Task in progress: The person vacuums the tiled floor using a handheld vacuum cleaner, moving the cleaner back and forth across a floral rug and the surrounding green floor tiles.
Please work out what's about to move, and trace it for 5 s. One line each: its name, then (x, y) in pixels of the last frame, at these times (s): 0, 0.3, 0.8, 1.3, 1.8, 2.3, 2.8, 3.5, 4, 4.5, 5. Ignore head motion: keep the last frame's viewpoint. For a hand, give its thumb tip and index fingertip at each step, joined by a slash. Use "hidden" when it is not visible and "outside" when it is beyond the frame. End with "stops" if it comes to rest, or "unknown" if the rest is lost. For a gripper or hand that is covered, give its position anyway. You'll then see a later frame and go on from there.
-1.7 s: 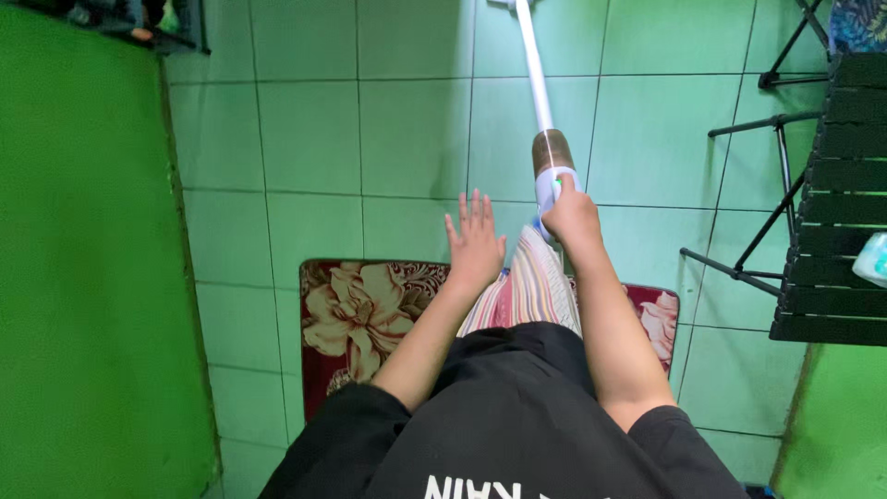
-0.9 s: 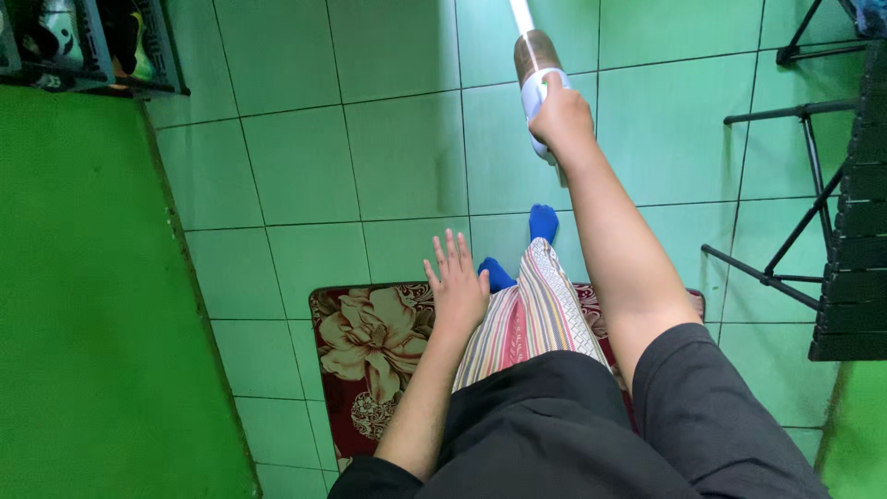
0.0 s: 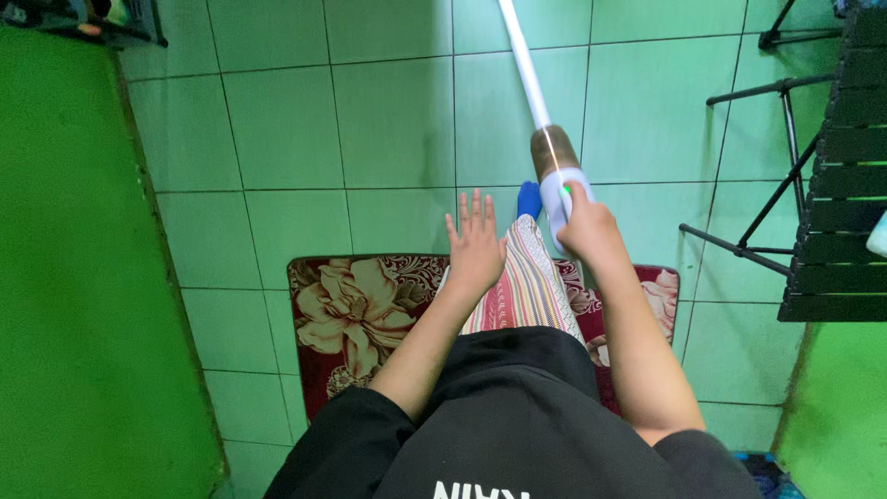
white stick vacuum cleaner: (552, 146) (529, 154) (521, 114) (517, 173) (475, 267) (446, 261) (420, 260) (373, 188) (339, 198) (307, 207) (306, 232)
left hand: (504, 241)/(484, 197) (497, 246)/(478, 203) (492, 242)/(472, 199) (488, 257)/(468, 215) (467, 301)/(445, 260) (425, 322)/(400, 286) (398, 323)/(373, 286) (315, 289)/(292, 251) (288, 271)/(267, 234) (279, 265)/(256, 225) (268, 270)/(243, 231)
right hand: (567, 219)/(569, 182) (548, 227)/(547, 189) (534, 184)/(537, 145) (529, 240)/(533, 203) (490, 337)/(493, 298) (462, 326)/(464, 288) (436, 326)/(438, 288) (391, 258)/(395, 219) (351, 270)/(357, 227) (327, 281)/(328, 239) (321, 290)/(326, 252)

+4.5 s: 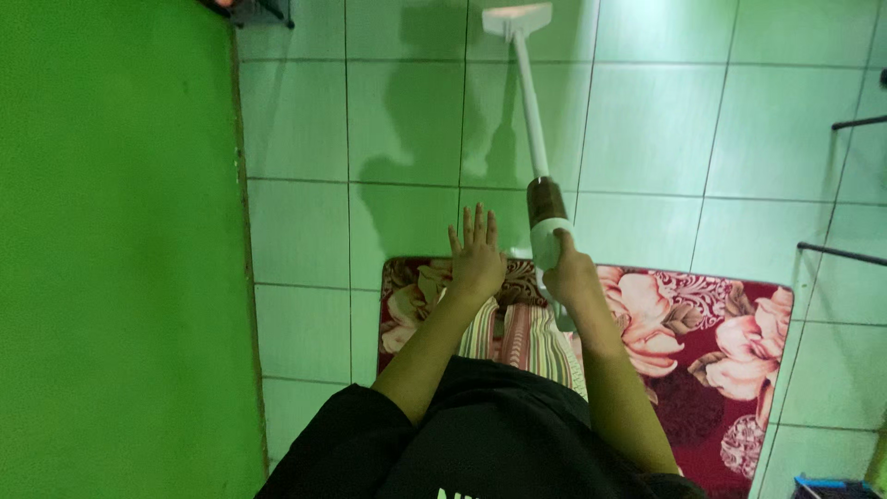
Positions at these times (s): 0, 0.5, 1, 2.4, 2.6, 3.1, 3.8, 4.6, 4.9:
white stick vacuum cleaner: (545, 197) (528, 222) (523, 230) (500, 237) (496, 250) (472, 270) (488, 256) (494, 199) (485, 151)
left hand: (503, 252)/(487, 210) (509, 253)/(488, 213) (502, 259)/(484, 219) (485, 258)/(475, 206) (480, 261)/(478, 209) (460, 268)/(470, 219) (458, 256)/(468, 209) (454, 202)/(468, 146) (439, 146)/(454, 84)
right hand: (554, 271)/(559, 230) (534, 281)/(543, 245) (531, 283)/(538, 249) (501, 291)/(514, 260) (485, 303)/(505, 273) (447, 320)/(469, 294) (459, 303)/(484, 280) (457, 247)/(488, 223) (447, 200)/(478, 177)

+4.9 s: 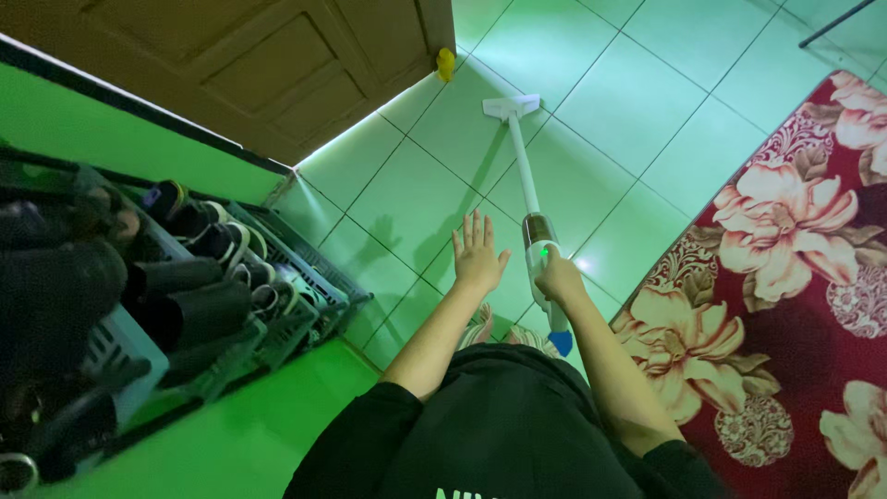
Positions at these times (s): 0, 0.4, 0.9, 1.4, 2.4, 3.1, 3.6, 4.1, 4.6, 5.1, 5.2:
white stick vacuum cleaner: (536, 229) (538, 204) (527, 199) (523, 154) (532, 143) (532, 109) (535, 126) (528, 164) (536, 149) (546, 105) (546, 106)
left hand: (509, 251)/(485, 216) (503, 247)/(483, 211) (502, 250)/(484, 211) (496, 229)/(476, 194) (510, 206)/(489, 170) (508, 209)/(486, 171) (508, 209)/(488, 170) (511, 212)/(491, 172) stops
right hand: (545, 276)/(549, 246) (539, 255)/(547, 228) (529, 248)/(537, 218) (527, 204)/(533, 174) (536, 192)/(543, 166) (535, 157)/(541, 135) (539, 176)/(546, 151) (531, 213)/(542, 189) (538, 200)/(545, 173) (544, 151)/(552, 126) (546, 149)/(553, 127)

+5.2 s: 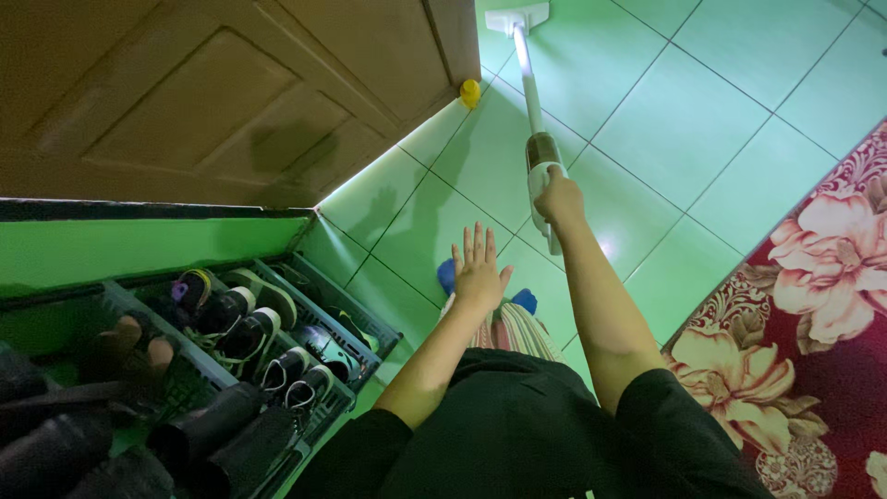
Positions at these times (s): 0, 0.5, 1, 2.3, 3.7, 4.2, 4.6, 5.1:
white stick vacuum cleaner: (542, 148) (548, 189) (573, 234) (604, 307) (622, 355) (618, 373) (622, 382) (627, 390)
left hand: (512, 268)/(487, 228) (520, 269)/(498, 229) (538, 294)/(520, 251) (550, 343)/(543, 297) (551, 376)/(545, 330) (553, 392)/(548, 344) (558, 404)/(557, 356) (573, 413)/(575, 366)
right hand: (545, 193)/(551, 169) (554, 242)/(562, 213) (570, 289)/(581, 259) (588, 359)/(605, 335) (607, 409)/(625, 383) (602, 427)/(617, 404) (602, 431)/(622, 412) (605, 437)/(625, 422)

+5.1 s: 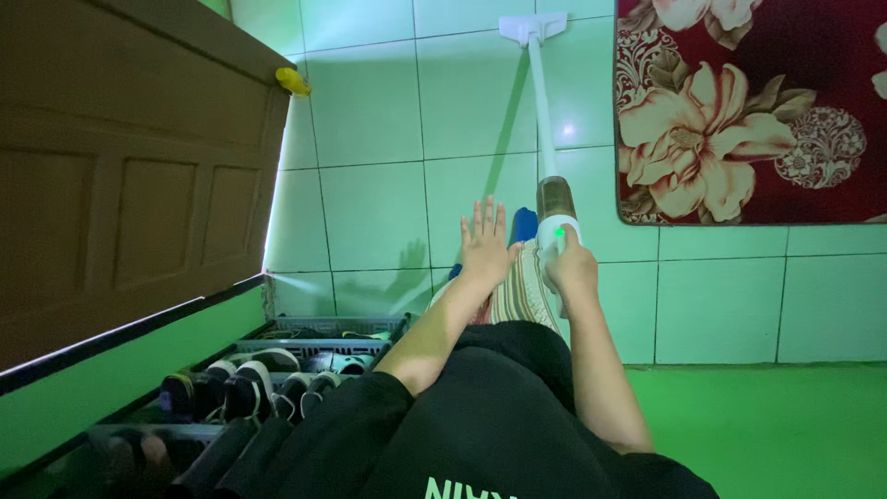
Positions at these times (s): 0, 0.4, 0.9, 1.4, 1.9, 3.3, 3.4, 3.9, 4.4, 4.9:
white stick vacuum cleaner: (554, 195) (557, 189) (579, 170) (578, 150) (560, 172) (551, 183) (552, 176) (572, 168) (541, 206) (542, 206)
right hand: (555, 250)/(566, 224) (557, 248)/(569, 217) (583, 232)/(593, 196) (578, 212)/(590, 176) (562, 235)/(573, 196) (564, 245)/(566, 205) (567, 240)/(570, 202) (595, 227)/(593, 184) (567, 268)/(560, 228) (565, 264)/(559, 224)

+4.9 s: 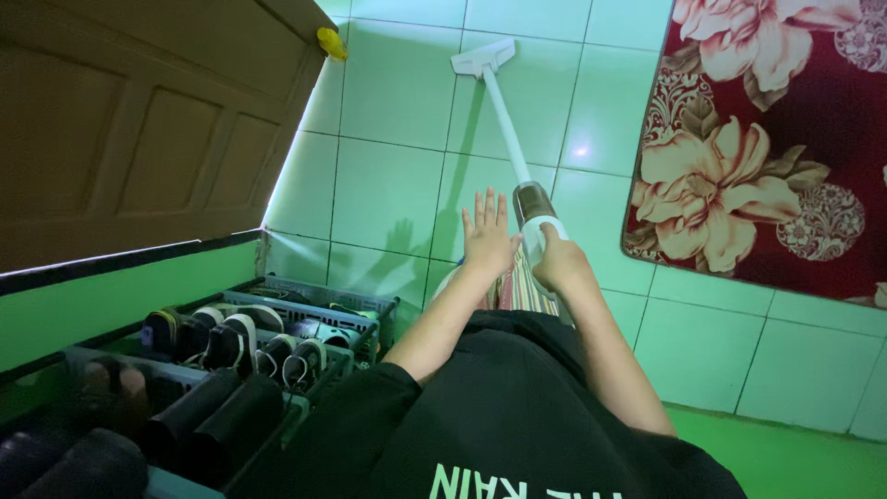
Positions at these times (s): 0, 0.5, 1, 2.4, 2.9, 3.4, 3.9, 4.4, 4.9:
white stick vacuum cleaner: (532, 201) (544, 216) (553, 213) (592, 170) (599, 172) (591, 175) (582, 180) (565, 158) (563, 109)
left hand: (520, 237)/(499, 194) (521, 257)/(500, 212) (525, 252)/(501, 208) (568, 231)/(519, 209) (581, 218)/(529, 204) (584, 212)/(532, 200) (587, 201)/(532, 191) (573, 183)/(518, 180) (559, 158)/(504, 154)
right hand: (546, 262)/(547, 222) (554, 272)/(559, 242) (571, 268)/(571, 234) (648, 214)/(622, 174) (663, 206)/(632, 173) (662, 209)/(622, 174) (656, 207)/(614, 181) (641, 175)/(597, 154) (635, 129)/(599, 99)

